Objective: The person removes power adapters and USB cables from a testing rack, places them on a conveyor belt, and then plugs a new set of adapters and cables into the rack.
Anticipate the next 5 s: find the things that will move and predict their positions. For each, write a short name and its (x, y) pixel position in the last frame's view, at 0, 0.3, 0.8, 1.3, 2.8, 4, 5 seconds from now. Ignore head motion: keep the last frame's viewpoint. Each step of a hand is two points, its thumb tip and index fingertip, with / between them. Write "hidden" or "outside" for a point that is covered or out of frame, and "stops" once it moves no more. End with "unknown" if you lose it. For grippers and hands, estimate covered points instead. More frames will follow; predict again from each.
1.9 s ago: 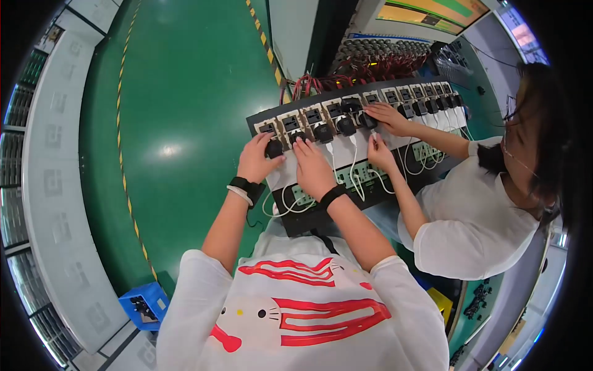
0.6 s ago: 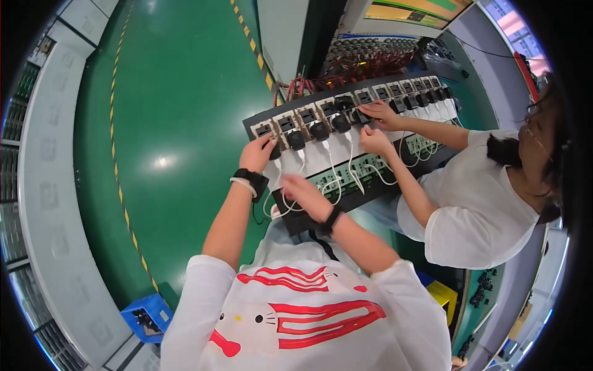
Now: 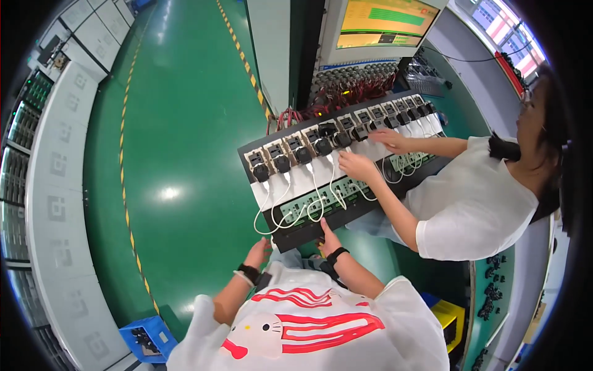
black power adapter: (327, 129) (327, 129) (327, 129) (327, 129) (331, 134) (400, 199) (406, 192)
left hand: (264, 238)/(269, 242) (264, 228)/(268, 230) (260, 233)/(267, 236) (263, 237)/(269, 239) (261, 239)/(266, 241) (261, 225)/(269, 227) (243, 233)/(243, 237)
right hand: (324, 220)/(319, 225) (318, 218)/(322, 226) (316, 219)/(322, 228) (317, 221)/(320, 228) (333, 137)/(334, 129) (396, 200)/(399, 199) (391, 198)/(392, 194)

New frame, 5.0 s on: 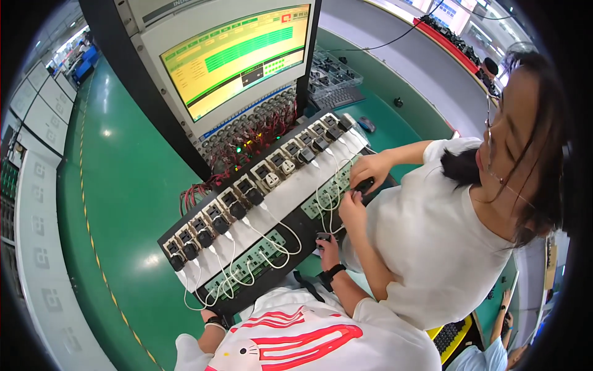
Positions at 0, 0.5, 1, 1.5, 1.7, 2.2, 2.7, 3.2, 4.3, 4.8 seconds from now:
black power adapter: (322, 238) (315, 241) (276, 185) (266, 181) (266, 180) (255, 201) (255, 201) hidden hidden hidden
black power adapter: hidden hidden hidden hidden hidden hidden hidden (494, 253) (494, 253) (485, 244)
left hand: (198, 303)/(201, 305) (198, 307)/(205, 306) (201, 307)/(211, 309) (202, 308)/(213, 311) (204, 308)/(214, 313) (205, 301)/(216, 305) (224, 338)/(223, 338) (252, 329)/(248, 328) (437, 218)/(435, 218) (462, 191)/(459, 179)
right hand: (318, 240)/(319, 235) (313, 242)/(315, 238) (279, 187)/(284, 173) (276, 184)/(285, 167) (278, 184)/(286, 170) (297, 198)/(302, 182) (342, 329)/(344, 330) (339, 334)/(337, 331) (439, 327)/(438, 328) (483, 240)/(487, 241)

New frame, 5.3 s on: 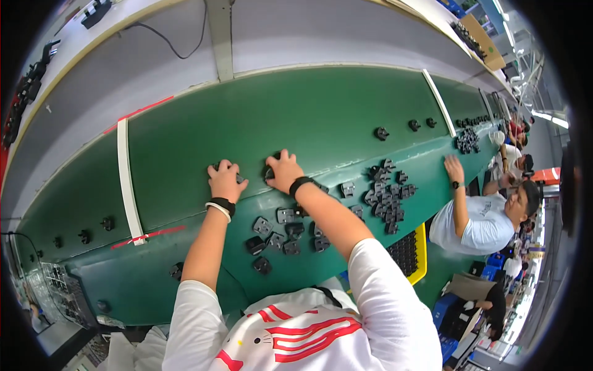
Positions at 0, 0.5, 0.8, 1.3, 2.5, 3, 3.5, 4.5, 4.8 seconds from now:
black power adapter: (218, 171) (212, 255) (215, 246) (211, 257) (211, 257) (211, 257) (211, 257) hidden hidden
black power adapter: (236, 177) (218, 258) (222, 253) (228, 261) (228, 261) (228, 261) (228, 261) hidden hidden
black power adapter: (270, 173) (329, 215) (337, 215) hidden hidden hidden hidden hidden hidden
black power adapter: (279, 159) (336, 202) (340, 204) hidden hidden hidden hidden hidden hidden
black power adapter: (381, 134) (381, 134) (381, 134) (381, 134) (317, 289) outside outside outside outside
black power adapter: (414, 124) (414, 124) (414, 124) (414, 124) (472, 174) outside outside outside outside
black power adapter: (431, 122) (431, 122) (431, 122) (431, 122) (465, 157) outside outside outside outside
left hand: (244, 184)/(236, 173) (221, 252)/(213, 249) (221, 249)/(209, 239) (332, 184)/(320, 167) (313, 273)/(294, 268) outside outside outside outside
right hand: (270, 181)/(272, 163) (329, 223)/(330, 206) (344, 215)/(343, 193) (418, 137)/(420, 135) (467, 171)/(469, 156) outside outside outside outside

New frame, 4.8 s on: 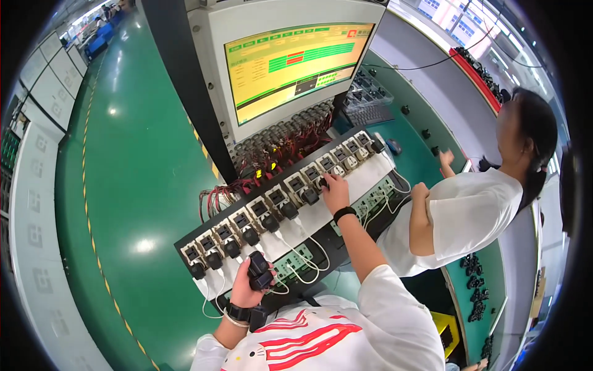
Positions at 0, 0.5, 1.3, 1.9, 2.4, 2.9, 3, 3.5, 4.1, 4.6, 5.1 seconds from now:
black power adapter: (261, 280) (271, 273) (296, 230) (291, 229) (284, 252) (330, 261) (330, 261) (327, 262) (326, 265) (328, 256) (356, 159)
black power adapter: (257, 263) (262, 259) (297, 243) (324, 222) (357, 176) (341, 170) (343, 167) (336, 172) (336, 169) (341, 175) (341, 175)
left hand: (244, 259)/(261, 257) (247, 254)/(263, 252) (282, 230)/(284, 224) (282, 231)/(277, 224) (277, 251)/(275, 246) (336, 265)/(326, 254) (338, 264)/(327, 255) (339, 263)/(326, 257) (337, 266)/(327, 260) (331, 263)/(324, 242) (321, 260)/(316, 251)
right hand: (326, 188)/(325, 174) (325, 190)/(322, 176) (306, 238)/(286, 234) (329, 217)/(315, 213) (358, 173)/(354, 168) (338, 170)/(341, 160) (338, 169)/(341, 158) (335, 174)/(336, 164) (333, 173)/(339, 160) (329, 240)/(313, 244) (353, 162)/(355, 150)

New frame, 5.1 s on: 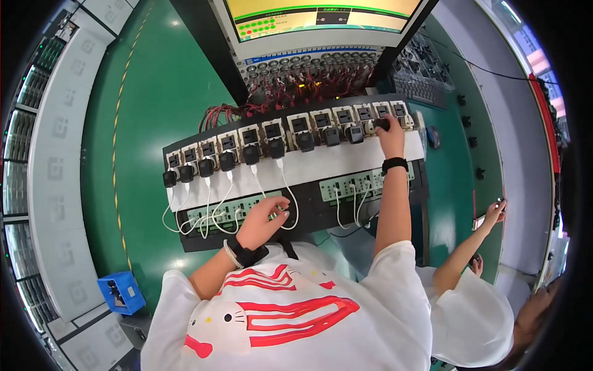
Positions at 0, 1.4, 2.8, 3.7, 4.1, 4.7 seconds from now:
white USB cable: (338, 214) (358, 216) (307, 201) stops
white USB cable: (355, 209) hidden (353, 193) (335, 159) (334, 157) (330, 153)
left hand: (286, 215)/(286, 202) (308, 134)/(307, 124) (304, 139)/(307, 131) (328, 138)/(325, 125) stops
right hand: (378, 127)/(385, 115) (353, 183)/(358, 181) (342, 207)/(349, 197) (335, 157)/(328, 162) (333, 156)/(327, 163) (327, 150)/(322, 157)

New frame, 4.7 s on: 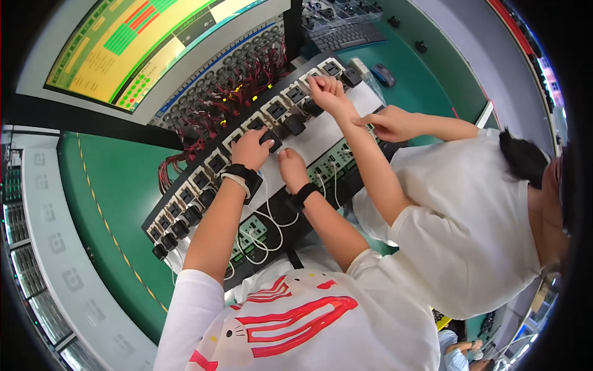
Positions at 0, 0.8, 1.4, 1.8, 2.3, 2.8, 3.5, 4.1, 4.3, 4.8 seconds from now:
black power adapter: hidden hidden hidden (244, 168) (244, 168) (244, 168) (231, 172) (236, 257) (236, 264) (238, 223)
white USB cable: (278, 227) (278, 227) (278, 227) (278, 227) (278, 227) (278, 227) (278, 227) (250, 255) (245, 260) (271, 258)
white USB cable: (283, 155) (292, 195) stops
white USB cable: hidden (321, 202) (306, 148) (309, 140) (310, 138) (310, 131) (304, 183) stops
left hand: (270, 142)/(264, 128) (272, 138)/(265, 126) (297, 123)/(285, 113) (296, 123)/(293, 111) (298, 124)/(295, 113) (300, 120)/(297, 110) (190, 204)/(182, 192) (237, 274)/(232, 251) (237, 277)/(233, 266) (156, 251)/(151, 244)
right hand: (281, 151)/(280, 159) (317, 224)/(315, 212) (311, 152)/(306, 158) (309, 137)/(306, 144) (312, 138)/(311, 146) (309, 127)/(308, 136) (229, 180)/(237, 162) (245, 265)/(244, 256) (241, 271)/(241, 268) (271, 251)/(268, 255)

